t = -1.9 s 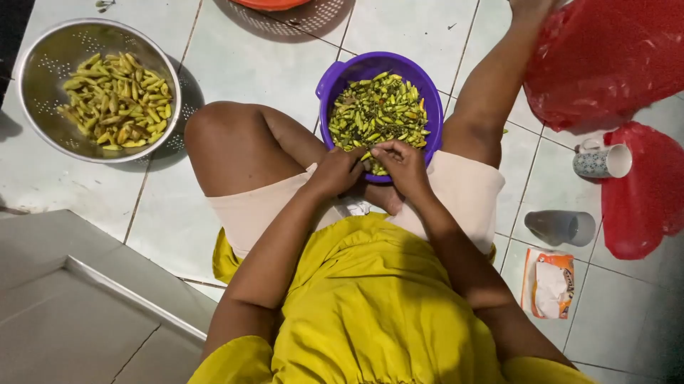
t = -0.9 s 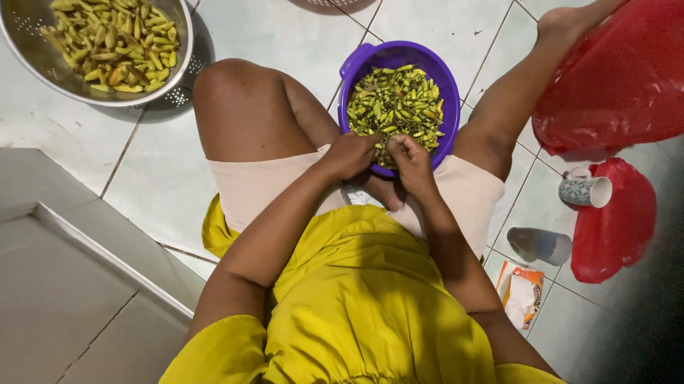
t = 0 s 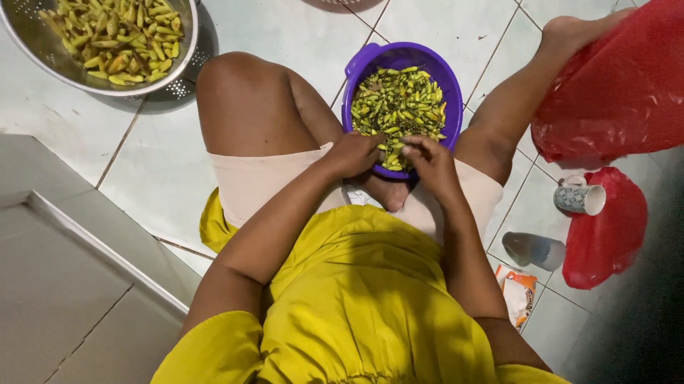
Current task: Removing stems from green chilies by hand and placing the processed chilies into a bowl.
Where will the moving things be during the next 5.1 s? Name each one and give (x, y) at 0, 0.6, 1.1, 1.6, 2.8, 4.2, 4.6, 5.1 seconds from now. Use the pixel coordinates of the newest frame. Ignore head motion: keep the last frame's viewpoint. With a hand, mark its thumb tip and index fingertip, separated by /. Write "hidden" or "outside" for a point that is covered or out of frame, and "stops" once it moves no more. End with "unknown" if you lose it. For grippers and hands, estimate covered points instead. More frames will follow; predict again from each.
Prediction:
left hand: (377, 151)/(387, 138) (375, 146)/(381, 136) (376, 150)/(384, 137) (377, 151)/(386, 140) (374, 138)/(378, 127) (368, 149)/(380, 143) (369, 151)/(371, 146) (374, 151)/(372, 142)
right hand: (401, 151)/(402, 139) (386, 148)/(391, 141) (384, 149)/(390, 145) (423, 129)/(434, 109) (393, 134)/(397, 127) (410, 129)/(419, 111) (373, 152)/(378, 139) (402, 112)/(394, 106)

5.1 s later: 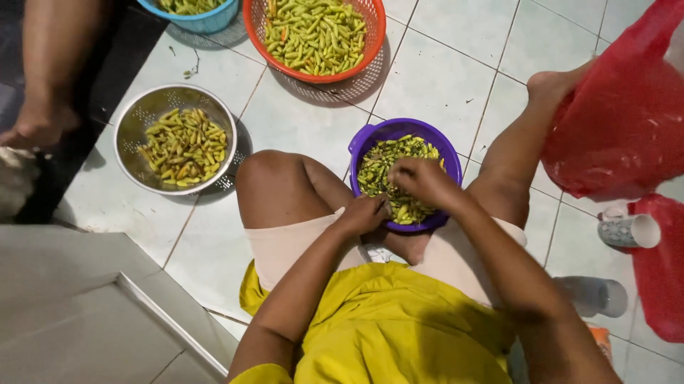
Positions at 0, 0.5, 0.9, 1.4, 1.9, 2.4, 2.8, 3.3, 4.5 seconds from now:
green chili: hidden hidden hidden (417, 191) (390, 206) (390, 206) (389, 207) (389, 204) hidden
right hand: (396, 177)/(389, 173) (401, 196)/(400, 186) (404, 204)/(406, 191) (419, 197)/(416, 181) (395, 214)/(394, 197) (397, 203)/(399, 201) (399, 201)/(399, 202) (401, 203)/(402, 186) (378, 102)/(381, 94)

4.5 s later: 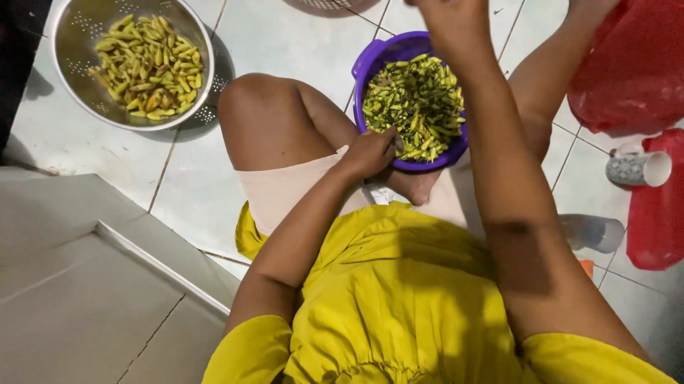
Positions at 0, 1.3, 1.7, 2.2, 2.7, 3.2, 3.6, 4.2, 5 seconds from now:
left hand: (391, 146)/(395, 143) (386, 135)/(396, 122) (385, 137)/(393, 112) (390, 147)/(397, 128) (386, 148)/(394, 139) (388, 143)/(398, 135) (387, 143)/(395, 131) (388, 149)/(395, 133) (385, 156)/(397, 147)
right hand: (403, 9)/outside (421, 137)/(424, 120) (428, 134)/(432, 117) (405, 143)/(403, 135) (407, 145)/(406, 140) (424, 124)/(416, 115) (411, 137)/(410, 130) (405, 143)/(407, 141) (426, 135)/(429, 115)

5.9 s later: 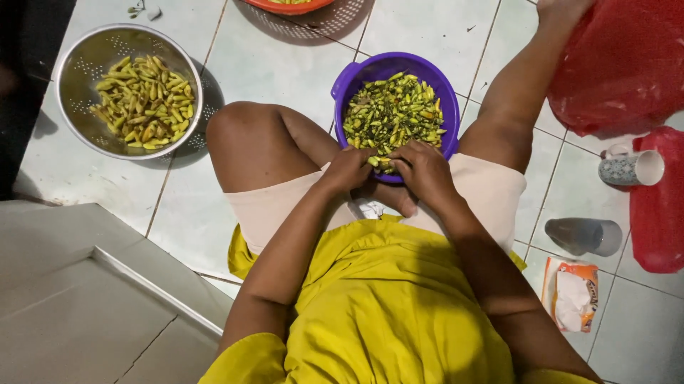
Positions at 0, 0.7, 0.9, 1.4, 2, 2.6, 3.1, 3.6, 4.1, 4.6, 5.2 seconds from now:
left hand: (370, 166)/(379, 151) (371, 164)/(378, 149) (372, 164)/(375, 146) (370, 165)/(377, 150) (371, 162)/(378, 147) (371, 159)/(375, 139) (371, 156)/(373, 137) (370, 161)/(377, 139) stops
right hand: (395, 165)/(394, 159) (386, 163)/(385, 156) (379, 160)/(378, 155) (381, 166)/(384, 160) (397, 117)/(399, 109) (391, 153)/(396, 146) (375, 157)/(380, 156) (376, 158)/(371, 157) (389, 146)/(385, 145) (393, 127)/(389, 120) (376, 158)/(374, 152)

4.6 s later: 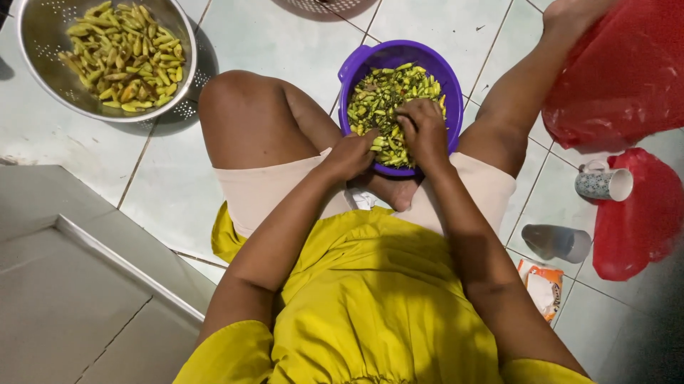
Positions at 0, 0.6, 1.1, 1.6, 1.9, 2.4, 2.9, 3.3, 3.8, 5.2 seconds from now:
left hand: (373, 153)/(381, 132) (372, 155)/(380, 133) (372, 158)/(384, 140) (372, 158)/(384, 140) (373, 158)/(383, 139) (373, 156)/(381, 141) (374, 156)/(378, 138) (376, 155)/(377, 137) (376, 157)/(380, 149) (377, 155)/(381, 145)
right hand: (401, 120)/(398, 112) (383, 150)/(382, 143) (385, 150)/(391, 145) (387, 149)/(386, 148) (399, 129)/(401, 127) (396, 132)/(396, 120) (384, 146)/(386, 134) outside (389, 149)/(384, 142) (408, 147)/(410, 132)

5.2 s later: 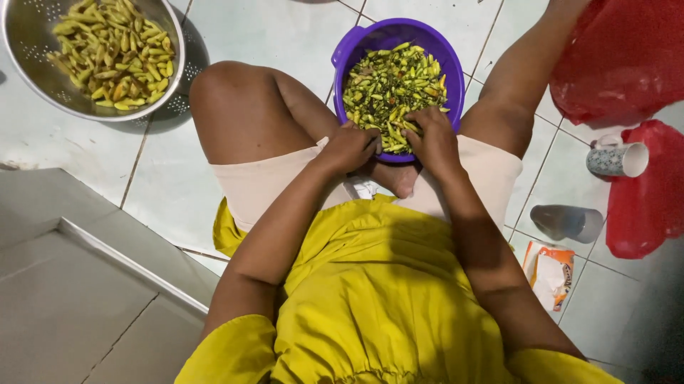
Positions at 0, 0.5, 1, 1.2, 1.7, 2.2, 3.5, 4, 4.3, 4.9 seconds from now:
right hand: (406, 136)/(408, 120) (407, 116)/(412, 99) (391, 130)/(397, 123) (377, 135)/(381, 131) (382, 143)/(379, 139) (392, 134)/(399, 127) (389, 144)/(384, 141) (400, 137)/(392, 143) (418, 125)/(417, 109) (406, 134)/(404, 125)

